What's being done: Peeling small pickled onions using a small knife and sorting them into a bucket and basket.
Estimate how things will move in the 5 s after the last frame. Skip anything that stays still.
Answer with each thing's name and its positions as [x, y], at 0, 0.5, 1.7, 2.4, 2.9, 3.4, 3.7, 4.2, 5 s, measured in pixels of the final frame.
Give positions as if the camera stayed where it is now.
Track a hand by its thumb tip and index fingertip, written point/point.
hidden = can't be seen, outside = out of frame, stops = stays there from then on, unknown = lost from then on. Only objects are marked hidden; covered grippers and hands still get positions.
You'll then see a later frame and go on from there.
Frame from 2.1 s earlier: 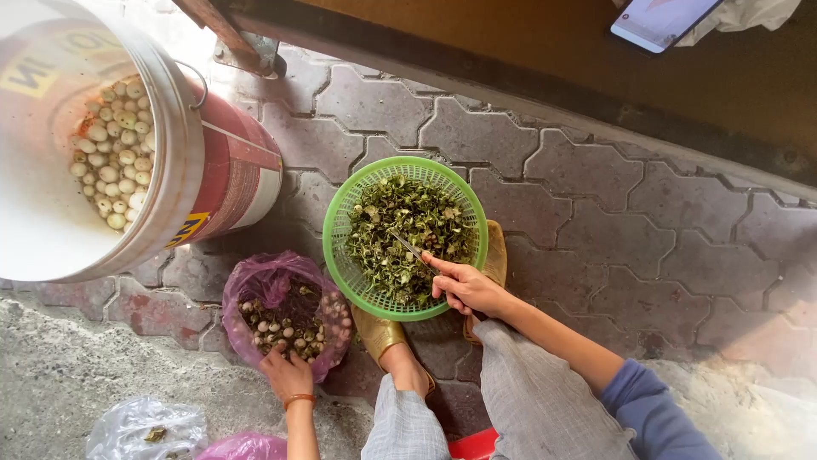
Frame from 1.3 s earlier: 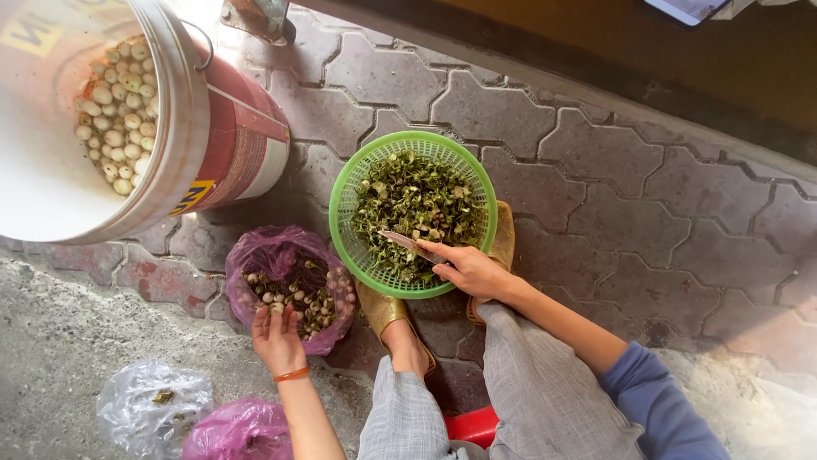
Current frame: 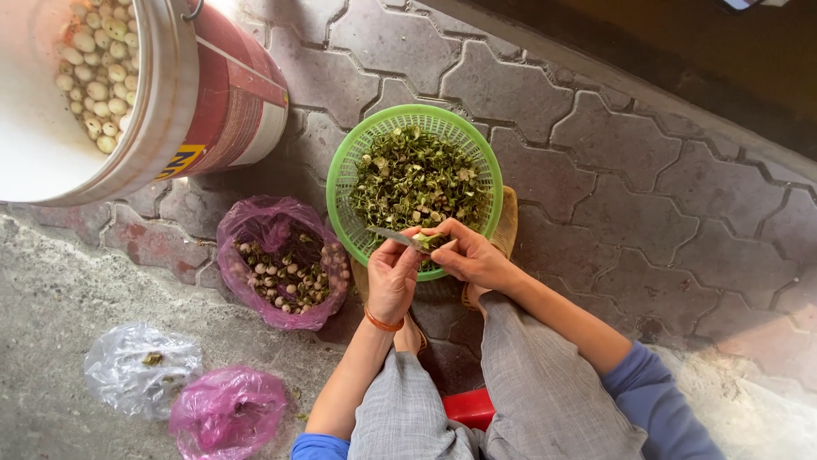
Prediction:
small knife: [406, 240] [434, 235] hidden hidden [403, 215] [391, 239] [401, 244] [436, 218] [428, 231]
small white onion: [424, 241] [412, 230] [415, 232] hidden hidden hidden hidden hidden hidden
small white onion: hidden hidden hidden hidden hidden [334, 239] [413, 235] [425, 241] [414, 246]
left hand: [417, 246]/[417, 229] [405, 235]/[410, 221] [413, 242]/[408, 219] [282, 256]/[281, 248] [249, 259]/[244, 247] [337, 245]/[329, 232] [410, 245]/[405, 230] [419, 244]/[425, 228] [406, 251]/[416, 234]
right hand: [435, 252]/[427, 238] [448, 247]/[441, 205] [443, 248]/[425, 220] [449, 233]/[439, 212] [424, 239]/[416, 210] [411, 252]/[393, 224] [424, 259]/[407, 222] [450, 236]/[432, 225] [445, 243]/[428, 226]

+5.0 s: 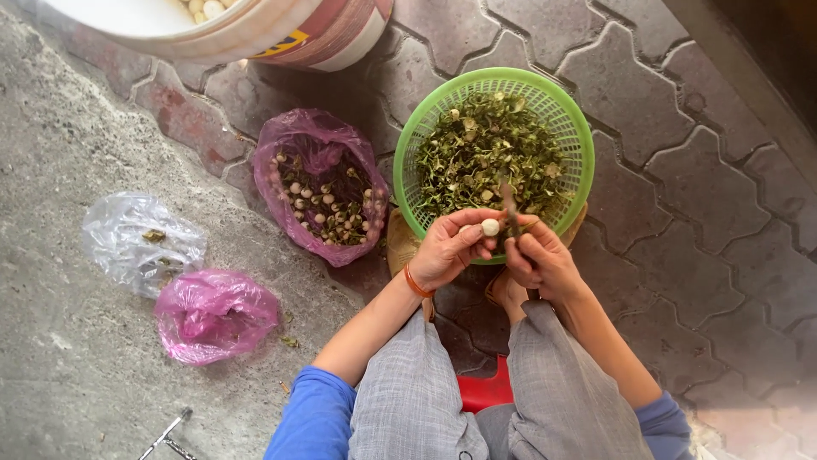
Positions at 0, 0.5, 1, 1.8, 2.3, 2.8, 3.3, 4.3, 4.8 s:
small knife: [511, 217] [501, 200] [483, 188] [489, 225] [513, 237] [505, 231] [496, 213] [482, 182] [472, 217]
left hand: [481, 229]/[495, 215] [338, 174]/[335, 170] [325, 172]/[324, 164] [495, 225]/[495, 209] [502, 232]/[513, 216] [482, 208]/[492, 200] [487, 224]/[501, 214] [319, 205]/[317, 184] [470, 221]/[466, 200]
right hand: [524, 236]/[513, 212] [512, 231]/[507, 202] [497, 223]/[498, 188] [505, 247]/[504, 210] [519, 247]/[520, 230] [505, 248]/[501, 200] [515, 246]/[506, 226] [500, 224]/[497, 191] [489, 239]/[483, 194]

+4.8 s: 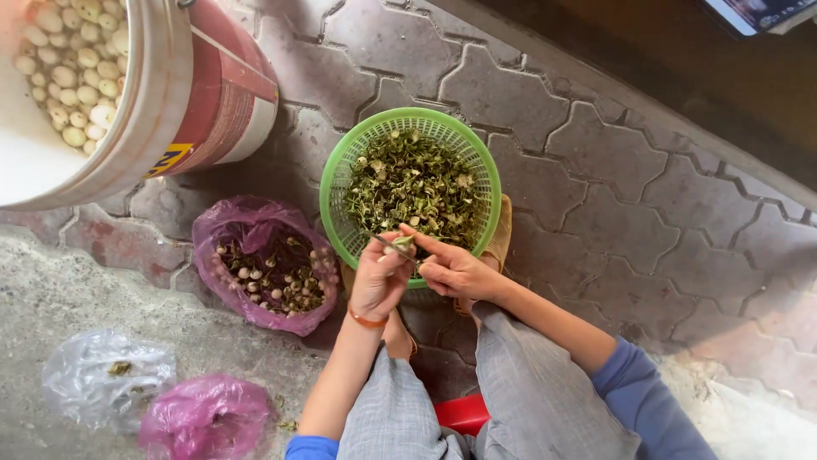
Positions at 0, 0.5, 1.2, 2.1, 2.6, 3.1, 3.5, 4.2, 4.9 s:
small knife: [400, 252] [414, 252] [412, 243] hidden hidden [392, 256] [410, 260] [453, 255] [433, 262]
small white onion: [401, 244] [426, 250] [424, 245] hidden hidden hidden hidden hidden hidden
small white onion: hidden hidden hidden hidden hidden [401, 256] [418, 255] [421, 250] [415, 246]
left hand: [406, 253]/[396, 236] [422, 253]/[419, 236] [422, 246]/[422, 235] [374, 278]/[366, 273] [296, 240]/[293, 236] [398, 258]/[394, 250] [418, 262]/[410, 252] [421, 255]/[421, 244] [413, 249]/[413, 234]
right hand: [422, 266]/[402, 227] [435, 268]/[425, 240] [432, 260]/[423, 233] [450, 247]/[448, 201] [439, 247]/[430, 213] [421, 274]/[401, 245] [434, 275]/[419, 239] [455, 261]/[430, 234] [447, 276]/[427, 234]

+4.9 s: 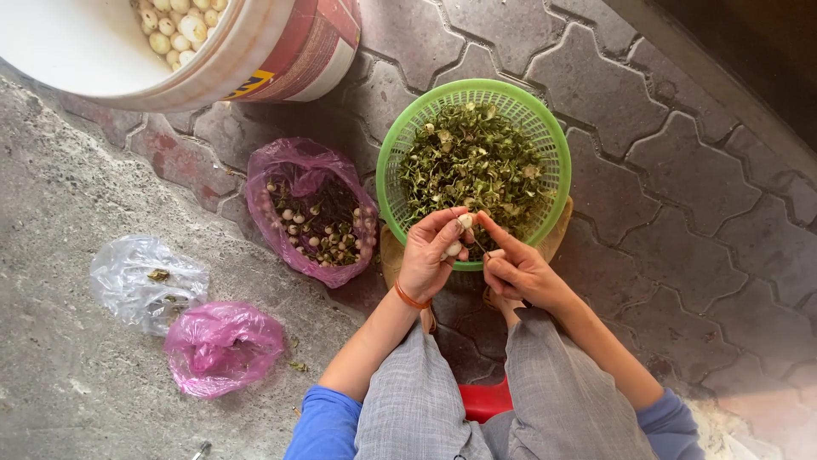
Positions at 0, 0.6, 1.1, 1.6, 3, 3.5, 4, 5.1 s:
small knife: [480, 243] [501, 245] [518, 246] hidden [454, 202] [444, 227] [449, 223] [464, 189]
small white onion: [465, 222] [396, 202] hidden hidden hidden hidden hidden hidden
small white onion: hidden hidden hidden hidden [311, 217] [445, 216] [465, 224] hidden
left hand: [462, 225]/[465, 210] [389, 191]/[394, 182] [283, 186]/[232, 185] [345, 250]/[345, 242] [317, 218]/[310, 204] [442, 224]/[442, 205] [458, 228]/[460, 209] [329, 191]/[320, 180]
right hand: [491, 261]/[481, 213] [500, 234]/[492, 199] [506, 226]/[502, 191] [501, 225]/[493, 205] [474, 234]/[465, 202] [463, 246]/[452, 203] [471, 244]/[470, 218] [485, 226]/[478, 191]

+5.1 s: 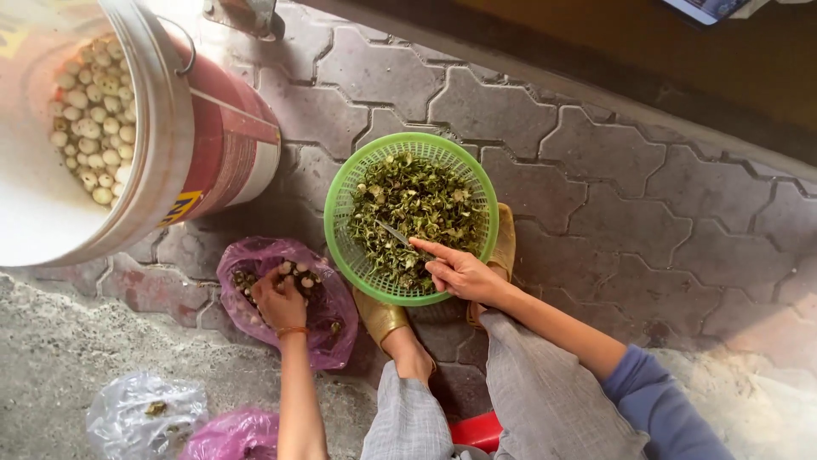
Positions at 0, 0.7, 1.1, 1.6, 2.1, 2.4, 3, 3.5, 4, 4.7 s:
small knife: [401, 238] [406, 236] [389, 263] [410, 267] [423, 262] [413, 254] [396, 239] [423, 274] [410, 274] [414, 272]
small white onion: hidden [277, 288] [389, 254] [419, 258] [408, 262] hidden hidden hidden hidden hidden
left hand: [292, 277]/[281, 270] [279, 293]/[268, 286] [390, 266]/[383, 248] [424, 269]/[417, 252] [399, 268]/[403, 252] [324, 281]/[330, 281] [284, 290]/[279, 284] [415, 268]/[409, 262] [417, 273]/[416, 262] [413, 269]/[417, 255]
right hand: [430, 264]/[414, 235] [434, 261]/[418, 239] [423, 281]/[403, 243] [434, 277]/[423, 253] [435, 272]/[412, 248] [435, 267]/[420, 236] [425, 265]/[407, 241] [430, 286]/[407, 254] [433, 289]/[414, 255] [437, 288]/[415, 257]

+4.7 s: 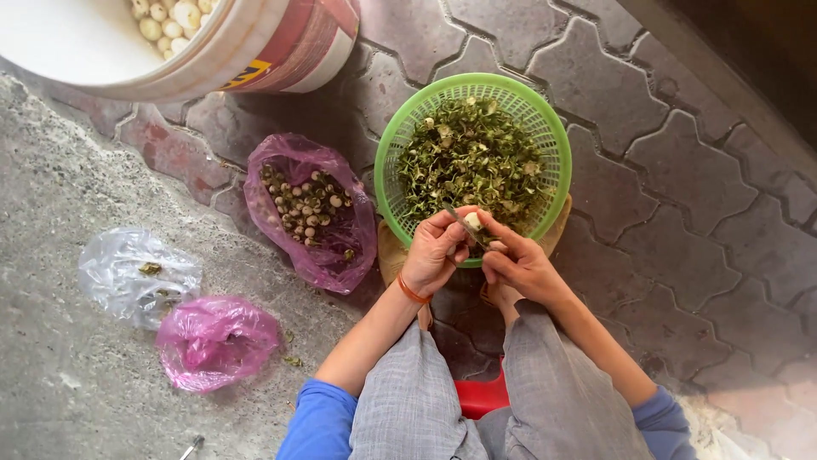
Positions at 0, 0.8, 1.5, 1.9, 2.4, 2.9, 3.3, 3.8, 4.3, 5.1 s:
small knife: [468, 227] [459, 196] [473, 187] [452, 226] [456, 238] [495, 236] [475, 204] [476, 204] [477, 202] [462, 228]
small white onion: hidden hidden [314, 190] [435, 219] [465, 231] [467, 223] [411, 226] hidden hidden hidden
left hand: [464, 224]/[472, 211] [332, 173]/[327, 163] [327, 191]/[320, 180] [444, 232]/[435, 210] [465, 238]/[463, 221] [459, 231]/[465, 212] [386, 216]/[402, 221] [329, 183]/[324, 176] [319, 178]/[312, 176] [460, 227]/[459, 219]
right hand: [486, 252]/[476, 212] [476, 226]/[467, 196] [489, 227]/[482, 195] [473, 249]/[457, 205] [471, 259]/[465, 225] [502, 241]/[493, 209] [492, 232]/[490, 194] [493, 233]/[489, 198] [490, 233]/[488, 192] [478, 250]/[469, 208]

